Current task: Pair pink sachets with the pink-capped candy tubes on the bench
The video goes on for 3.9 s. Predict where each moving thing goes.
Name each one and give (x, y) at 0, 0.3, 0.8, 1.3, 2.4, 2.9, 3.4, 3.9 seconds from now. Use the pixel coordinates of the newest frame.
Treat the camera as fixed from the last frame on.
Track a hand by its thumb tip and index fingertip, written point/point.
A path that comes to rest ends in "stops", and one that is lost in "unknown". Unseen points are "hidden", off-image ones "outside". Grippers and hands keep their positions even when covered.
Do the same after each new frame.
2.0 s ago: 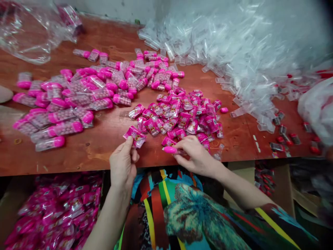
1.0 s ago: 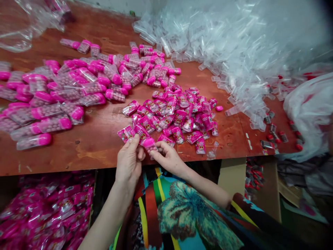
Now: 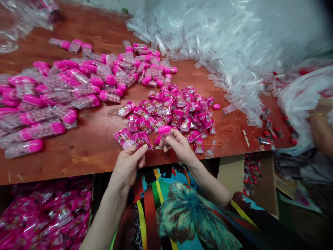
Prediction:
pink printed sachet: (142, 140) (143, 138) (144, 138) (146, 138) (144, 145) (144, 145) (145, 146) (147, 146)
left hand: (151, 144)/(141, 153) (153, 137)/(149, 143) (149, 132)/(147, 141) (147, 136)/(142, 146) (151, 138)/(145, 148) (150, 138)/(146, 147) (149, 138)/(144, 148) (148, 139)/(141, 147)
right hand: (159, 138)/(161, 138) (155, 136)/(156, 128) (153, 142)/(146, 134) (151, 145)/(147, 139) (151, 144)/(149, 143) (151, 145)/(150, 144) (151, 146)/(153, 146) (156, 141)/(153, 140)

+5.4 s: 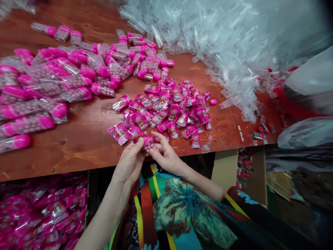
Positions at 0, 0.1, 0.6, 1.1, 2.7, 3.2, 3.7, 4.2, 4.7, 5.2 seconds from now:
small stack of pink sachets: (119, 133) (119, 133) (119, 133) (119, 133) (119, 133) (119, 133) (119, 133) (118, 133) (109, 132) (109, 132)
left hand: (148, 136)/(145, 140) (149, 136)/(147, 140) (152, 138)/(150, 140) (151, 136)/(150, 145) (124, 129)/(125, 135) (224, 149)/(220, 151) unknown
right hand: (145, 150)/(146, 134) (145, 151)/(146, 134) (143, 150)/(146, 134) (146, 143)/(147, 134) (114, 62)/(132, 60) unknown

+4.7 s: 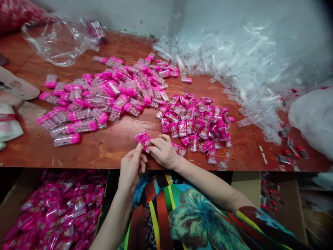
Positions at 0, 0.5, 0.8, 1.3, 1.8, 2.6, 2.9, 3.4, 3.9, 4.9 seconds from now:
pink printed sachet: (146, 144) (149, 144) (150, 146) (149, 135) (146, 135) (142, 136) (147, 138) (150, 139) (150, 141) (154, 141)
pink-capped candy tube: hidden hidden hidden hidden hidden (158, 136) (160, 145) (160, 144) (162, 145) (163, 156)
left hand: (145, 142)/(143, 153) (141, 139)/(137, 148) (152, 143)/(148, 154) (158, 134)/(151, 144) (145, 131)/(141, 143) (140, 129)/(134, 138) (147, 129)/(143, 141) (162, 135)/(154, 144) (167, 142)/(162, 150) (158, 139)/(155, 149)
right hand: (147, 149)/(146, 150) (157, 146)/(149, 147) (154, 152)/(147, 151) (153, 134)/(150, 130) (156, 109)/(155, 108) (154, 135)/(159, 134) (155, 142)/(155, 145) (154, 146)/(157, 135) (157, 148)/(153, 137) (165, 160)/(154, 148)

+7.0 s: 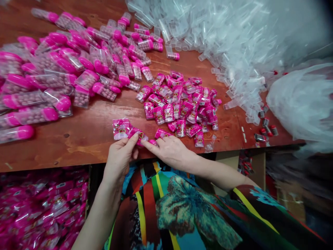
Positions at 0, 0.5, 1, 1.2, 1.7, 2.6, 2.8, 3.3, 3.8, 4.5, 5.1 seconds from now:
pink printed sachet: (138, 135) (136, 136) (138, 134) (137, 133) (140, 133) (145, 131) (149, 131) (163, 137) (163, 137) hidden hidden
pink-capped candy tube: (152, 142) (153, 141) (155, 139) (151, 141) (153, 143) (151, 138) (156, 134) (163, 137) (163, 137) hidden hidden
pink printed sachet: hidden hidden hidden hidden hidden hidden hidden hidden (125, 129) (131, 129) (136, 118)
left hand: (141, 132)/(133, 147) (138, 130)/(133, 145) (142, 129)/(138, 142) (145, 130)/(143, 142) (151, 135)/(147, 149) (155, 134)/(150, 148) (156, 134)/(153, 146) (108, 133)/(113, 148) (120, 132)/(121, 145) (124, 131)/(121, 142) (143, 116)/(134, 128)
right hand: (156, 147)/(141, 141) (155, 146)/(150, 143) (152, 139)/(154, 133) (148, 145)/(150, 133) (145, 148)/(147, 132) (149, 141)/(148, 132) (153, 136)/(153, 128) (123, 140)/(120, 130) (131, 136)/(122, 134) (145, 135)/(132, 132) (137, 117)/(131, 109)

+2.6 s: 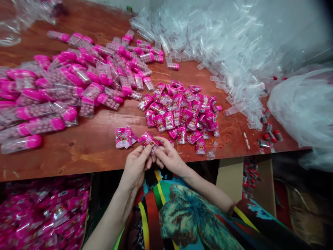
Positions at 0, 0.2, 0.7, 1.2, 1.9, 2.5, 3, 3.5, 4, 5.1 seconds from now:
pink printed sachet: (146, 140) (150, 139) (163, 146) (163, 146) hidden hidden hidden hidden hidden hidden
pink-capped candy tube: (152, 147) (157, 142) (163, 146) (163, 146) hidden hidden hidden hidden hidden hidden
pink printed sachet: hidden hidden hidden (127, 138) (133, 138) (137, 127) (130, 119) (128, 123) (127, 132) (138, 140)
pink-capped candy tube: (173, 66) (173, 66) (173, 66) (173, 66) (173, 66) (173, 66) (173, 66) (165, 64) (148, 102) (152, 147)
left hand: (156, 143)/(151, 156) (156, 143)/(154, 154) (111, 143)/(115, 157) (122, 141)/(122, 154) (126, 140)/(123, 151) (144, 126)/(135, 137) (131, 118)/(126, 123) (131, 121)/(127, 131) (131, 128)/(120, 137) (143, 137)/(134, 147)
right hand: (150, 150)/(149, 140) (154, 145)/(154, 136) (125, 148)/(123, 138) (133, 144)/(124, 142) (146, 142)/(134, 140) (139, 126)/(133, 119) (142, 93)/(137, 91) (160, 69)/(162, 68) (148, 111)/(145, 108) (149, 153)/(147, 142)

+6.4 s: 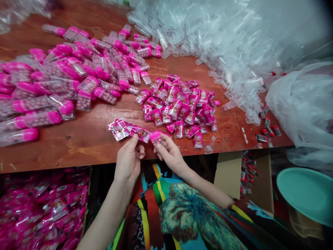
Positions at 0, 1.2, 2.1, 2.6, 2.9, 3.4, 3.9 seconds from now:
pink printed sachet: (140, 133) (141, 132) (163, 124) hidden hidden hidden hidden
pink-capped candy tube: (157, 140) (150, 140) (163, 125) hidden hidden hidden hidden
pink printed sachet: hidden hidden hidden hidden (124, 133) (129, 139) (137, 134)
left hand: (142, 130)/(137, 141) (153, 134)/(150, 149) (141, 132)/(141, 142) (112, 135)/(116, 146) (116, 130)/(121, 145) (119, 125)/(116, 136) (127, 131)/(129, 140)
right hand: (152, 144)/(153, 136) (151, 145)/(148, 137) (157, 135)/(160, 120) (125, 138)/(124, 141) (128, 140)/(124, 140) (135, 141)/(127, 141) (144, 137)/(134, 136)

